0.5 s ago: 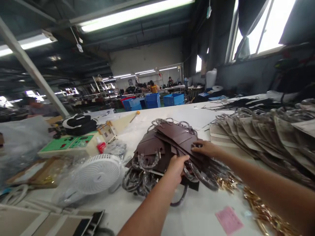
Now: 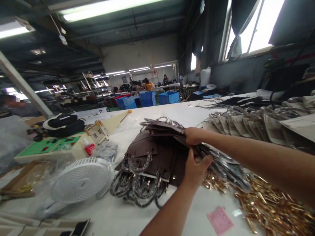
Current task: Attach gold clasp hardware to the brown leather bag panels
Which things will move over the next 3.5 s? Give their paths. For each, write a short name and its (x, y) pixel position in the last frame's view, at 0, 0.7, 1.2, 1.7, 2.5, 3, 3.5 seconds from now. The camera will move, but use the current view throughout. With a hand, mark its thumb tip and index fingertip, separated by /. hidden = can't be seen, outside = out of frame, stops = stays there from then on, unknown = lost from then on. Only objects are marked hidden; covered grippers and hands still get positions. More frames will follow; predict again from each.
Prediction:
brown leather bag panel with handles: (183, 136) (199, 150) hidden hidden hidden hidden outside
left hand: (208, 154)/(197, 143) (163, 149)/(167, 133) unknown
right hand: (186, 145)/(185, 139) (224, 217)/(213, 156) unknown

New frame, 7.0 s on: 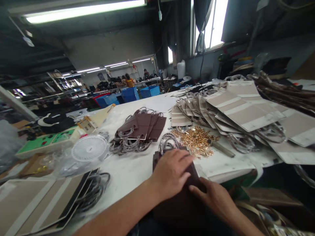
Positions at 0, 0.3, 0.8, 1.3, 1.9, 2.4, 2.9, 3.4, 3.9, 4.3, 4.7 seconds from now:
brown leather bag panel with handles: (176, 197) (175, 187) (175, 188) (168, 198) (171, 201) (168, 201) (163, 200) (165, 201) (165, 196) (165, 185) (171, 181)
small gold clasp fitting: hidden hidden hidden (168, 169) (163, 172) (164, 173) (157, 167) (159, 169) (159, 163) (155, 159) hidden
left hand: (188, 173)/(195, 158) (159, 168)/(151, 159) (161, 164)/(158, 157) (158, 165)/(154, 169) (148, 168)/(149, 163) (146, 167)/(147, 161) (147, 168)/(148, 160) (148, 166)/(151, 161) (150, 162)/(151, 154) (148, 157)/(147, 152) (151, 157)/(142, 147)
right hand: (192, 184)/(199, 189) (197, 159)/(200, 156) (194, 157)/(198, 158) (170, 172)/(170, 172) (163, 172)/(165, 175) (164, 176)/(168, 180) (158, 171)/(157, 165) (158, 173)/(157, 169) (159, 167)/(157, 163) (154, 164)/(153, 160) (194, 155)/(195, 154)

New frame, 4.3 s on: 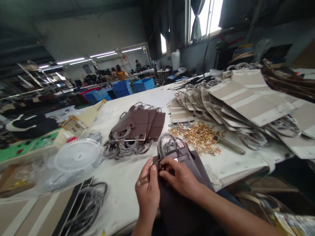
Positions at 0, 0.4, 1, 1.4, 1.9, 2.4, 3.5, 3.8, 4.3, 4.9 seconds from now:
brown leather bag panel with handles: (178, 200) (184, 191) (186, 195) (187, 197) (188, 201) (186, 200) (187, 211) (189, 213) (190, 213) (185, 212)
small gold clasp fitting: hidden hidden hidden (211, 163) (193, 165) (185, 153) (186, 165) (188, 166) (193, 161) (184, 191)
left hand: (154, 166)/(151, 158) (157, 164)/(144, 152) (175, 164)/(174, 159) (174, 163)/(173, 161) (176, 163)/(180, 150) (177, 153)/(177, 150) (182, 160)/(182, 158) (183, 161)/(182, 162) (187, 162)/(185, 165) (171, 187)/(169, 188)
right hand: (162, 174)/(160, 168) (203, 155)/(204, 154) (208, 159)/(205, 157) (209, 162)/(211, 164) (193, 166)/(194, 169) (184, 154)/(183, 149) (192, 167)/(188, 164) (194, 167)/(191, 167) (192, 164)/(186, 155) (221, 159)/(222, 158)

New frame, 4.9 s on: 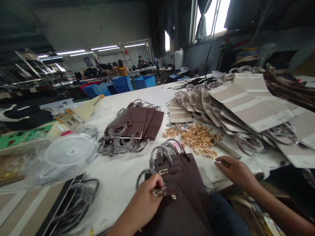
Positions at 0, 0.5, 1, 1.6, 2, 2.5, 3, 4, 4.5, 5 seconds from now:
brown leather bag panel with handles: (175, 216) (157, 225) outside stops
brown leather bag panel with handles: (183, 184) (183, 184) (173, 211) (179, 224) outside outside outside outside (180, 235) (179, 226)
small gold clasp fitting: hidden (124, 234) outside outside outside outside outside hidden hidden hidden
small gold clasp fitting: (174, 197) (154, 198) (149, 221) stops
small gold clasp fitting: hidden hidden (212, 160) (183, 175) (161, 181) (162, 178) (158, 184) (160, 184) (159, 181) (156, 177)
left hand: (163, 190)/(160, 191) (138, 183)/(139, 178) (155, 182)/(153, 175) (155, 184)/(152, 182) (157, 185)/(155, 182) (151, 183)/(151, 174) (151, 185)/(148, 167) (155, 186)/(152, 167) (153, 183)/(153, 167) (150, 181)/(150, 168)
right hand: (215, 163)/(216, 162) (211, 159)/(212, 155) (212, 162)/(213, 162) (181, 181)/(184, 176) (161, 184)/(161, 177) (162, 182)/(161, 175) (158, 187)/(157, 182) (161, 187)/(159, 185) (160, 184)/(158, 182) (156, 180)/(157, 174)

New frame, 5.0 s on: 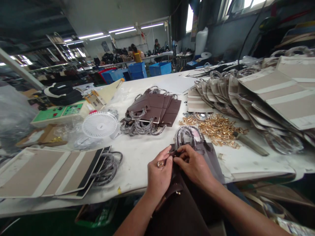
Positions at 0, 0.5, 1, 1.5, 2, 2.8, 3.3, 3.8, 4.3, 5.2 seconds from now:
brown leather bag panel with handles: (199, 195) (196, 177) (197, 178) (204, 186) (202, 185) (202, 189) (204, 190) (192, 196) (171, 196) (173, 205)
brown leather bag panel with handles: hidden hidden hidden hidden hidden hidden hidden (204, 150) (204, 150) (199, 170)
small gold clasp fitting: hidden hidden (228, 161) (215, 154) (202, 147) (205, 152) (202, 154) (186, 162) (167, 160) hidden
left hand: (171, 157)/(170, 147) (167, 151)/(164, 135) (184, 155)/(183, 153) (200, 152)/(202, 141) (196, 156)/(193, 142) (198, 156)/(198, 133) (197, 154)/(204, 139) (180, 162)/(183, 148) (163, 154)/(164, 142) (180, 157)/(174, 148)
right hand: (175, 157)/(176, 153) (222, 151)/(220, 147) (229, 163)/(230, 164) (189, 160)/(186, 161) (203, 148)/(201, 147) (206, 155)/(203, 151) (205, 158)/(203, 159) (187, 164)/(187, 157) (168, 186)/(166, 177) (237, 140)/(235, 139)

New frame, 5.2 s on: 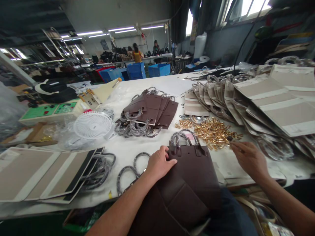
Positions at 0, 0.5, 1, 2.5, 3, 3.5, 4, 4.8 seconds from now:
brown leather bag panel with handles: (193, 176) (190, 182) (188, 184) (186, 188) stops
small gold clasp fitting: (231, 144) (185, 157) (183, 156) (176, 158) (174, 159) (175, 158) (172, 155) (175, 156)
left hand: (175, 161)/(169, 151) (179, 157)/(175, 155) (172, 155)/(170, 153) (169, 157)/(170, 148) (170, 157)/(170, 148) stops
right hand: (232, 145)/(230, 144) (186, 160)/(187, 161) (182, 158)/(185, 159) (177, 160)/(176, 156) (176, 161)/(175, 159) (174, 158)/(175, 155) (172, 156)/(173, 155) (174, 158)/(174, 155)

